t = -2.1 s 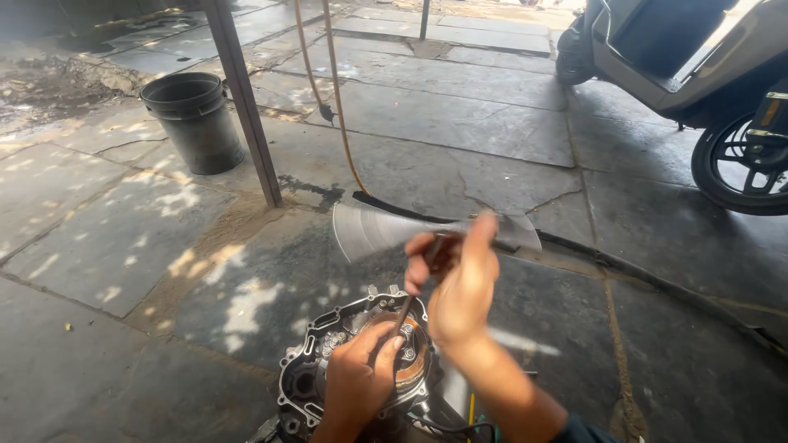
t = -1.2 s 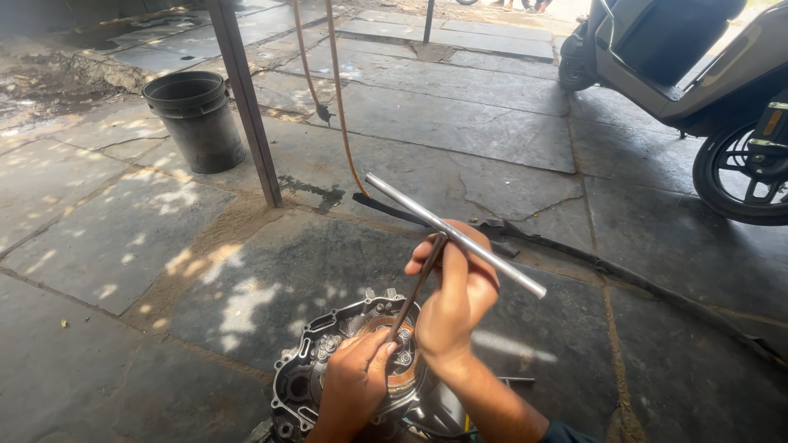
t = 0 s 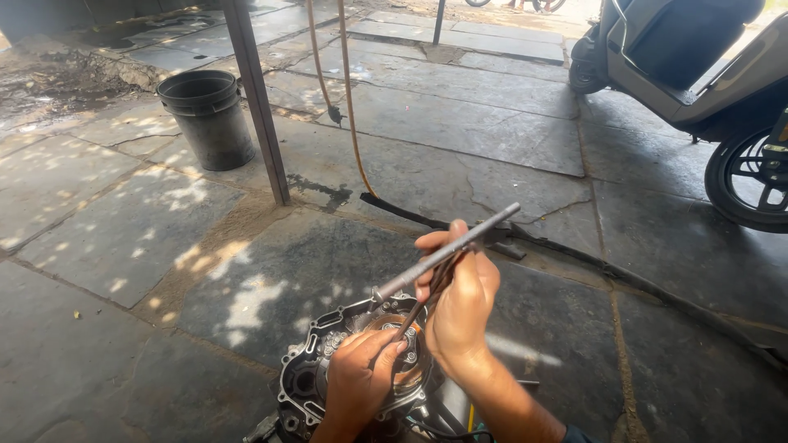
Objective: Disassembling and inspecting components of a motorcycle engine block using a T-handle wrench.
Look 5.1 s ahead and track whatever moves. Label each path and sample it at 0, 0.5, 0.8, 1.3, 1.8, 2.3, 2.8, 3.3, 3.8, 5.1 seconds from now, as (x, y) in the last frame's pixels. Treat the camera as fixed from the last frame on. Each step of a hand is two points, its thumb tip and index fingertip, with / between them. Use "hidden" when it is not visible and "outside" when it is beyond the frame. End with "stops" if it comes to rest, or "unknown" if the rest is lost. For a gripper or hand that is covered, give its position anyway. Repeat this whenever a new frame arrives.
steel T-handle wrench: (443, 265) (453, 255) (451, 277) (428, 253) (467, 244) (429, 251) (474, 247) (469, 244) (478, 271) (431, 235)
left hand: (401, 344)/(400, 333) (407, 345)/(387, 330) (405, 342)/(402, 319) (405, 333)/(393, 318) (405, 339)/(405, 323) (419, 348)/(420, 334) (415, 348)/(421, 329) (419, 346)/(423, 329) (418, 350)/(423, 329) (424, 344)/(411, 331)
right hand: (462, 234)/(425, 248) (486, 245)/(435, 232) (445, 218)/(408, 248) (402, 283)/(407, 262) (416, 278)/(421, 256) (419, 286)/(417, 260) (427, 311)/(456, 320) (447, 288)/(494, 262) (446, 285)/(481, 236) (412, 275)/(423, 255)

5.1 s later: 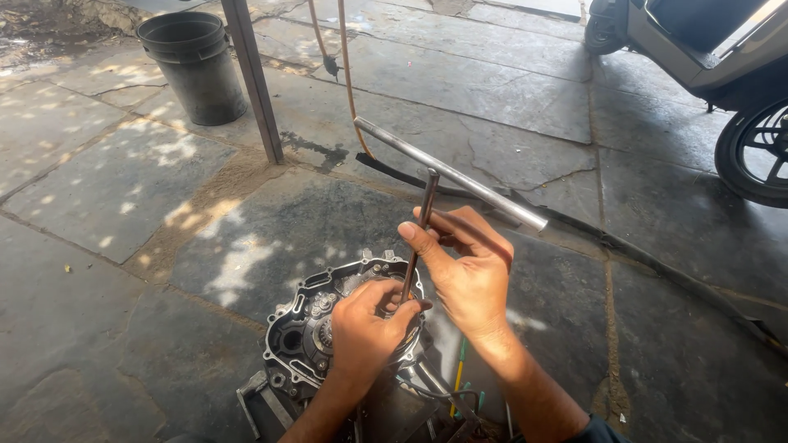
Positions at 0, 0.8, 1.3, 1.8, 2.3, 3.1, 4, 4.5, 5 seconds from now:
steel T-handle wrench: (430, 191) (445, 202) (445, 191) (467, 218) (458, 220) (467, 201) (464, 205) (489, 225) (527, 223)
left hand: (418, 301)/(406, 288) (418, 300)/(409, 278) (423, 303)/(404, 290) (428, 306)/(414, 295) (422, 302)/(406, 291) (421, 302)/(411, 290) (422, 303)/(408, 287) (396, 295)/(393, 277) (377, 330)/(378, 294)
right hand: (408, 230)/(420, 210) (421, 229)/(426, 209) (436, 224)/(434, 194) (492, 164)/(455, 207) (465, 210)/(470, 179) (480, 189)/(442, 191) (492, 192)/(448, 198) (505, 211)/(498, 186) (589, 200)/(500, 231)

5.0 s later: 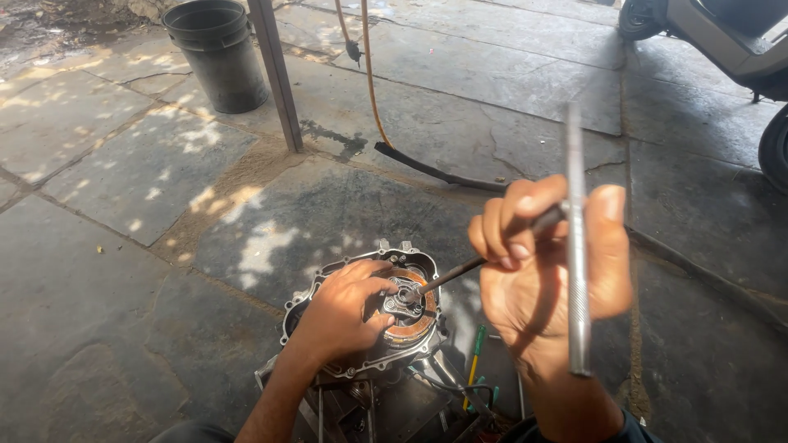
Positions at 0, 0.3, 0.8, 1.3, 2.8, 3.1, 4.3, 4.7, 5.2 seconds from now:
steel T-handle wrench: (548, 219) (483, 237) (484, 205) (432, 197) (442, 186) (433, 197) (481, 195) (462, 200) (447, 207)
left hand: (388, 322)/(391, 286) (390, 321)/(393, 294) (394, 317)/(392, 296) (408, 296)/(400, 283) (390, 292)/(398, 266) (393, 286)/(394, 267) (407, 280)/(393, 280) (413, 283)/(389, 283) (412, 285)/(395, 279)
right hand: (616, 197)/(519, 226) (542, 201)/(475, 234) (544, 182)/(480, 185) (429, 195)/(402, 203) (418, 211)/(425, 179) (401, 218)/(421, 211) (513, 187)/(495, 158) (503, 168)/(448, 155) (469, 178)/(433, 163)

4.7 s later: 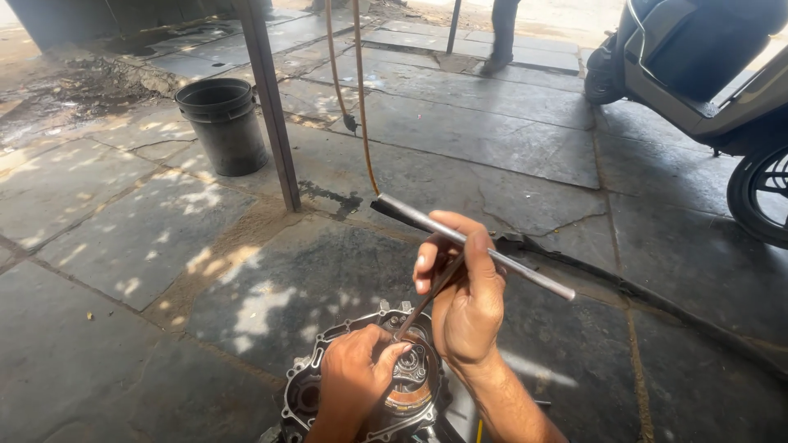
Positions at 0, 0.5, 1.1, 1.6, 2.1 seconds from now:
steel T-handle wrench: (454, 262) (440, 269) (464, 244) (468, 263) (470, 262)
left hand: (411, 345)/(386, 345) (410, 346)/(392, 340) (402, 340)/(401, 321) (420, 341)/(405, 321) (427, 342)/(394, 324)
right hand: (490, 236)/(439, 224) (460, 247)/(425, 232) (475, 212)/(452, 251) (474, 222)/(455, 263) (516, 213)/(477, 252)

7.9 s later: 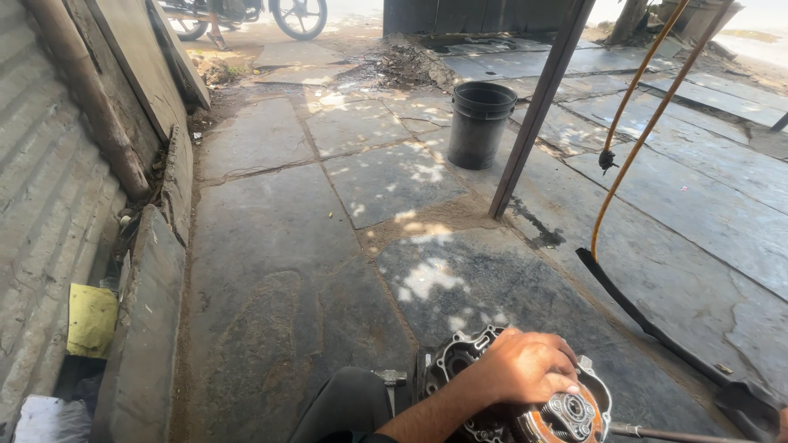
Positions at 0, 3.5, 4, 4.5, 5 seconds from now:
steel T-handle wrench: hidden hidden hidden (745, 439) outside
left hand: (575, 391)/(570, 385) (576, 381)/(576, 380) (585, 389)/(573, 370) stops

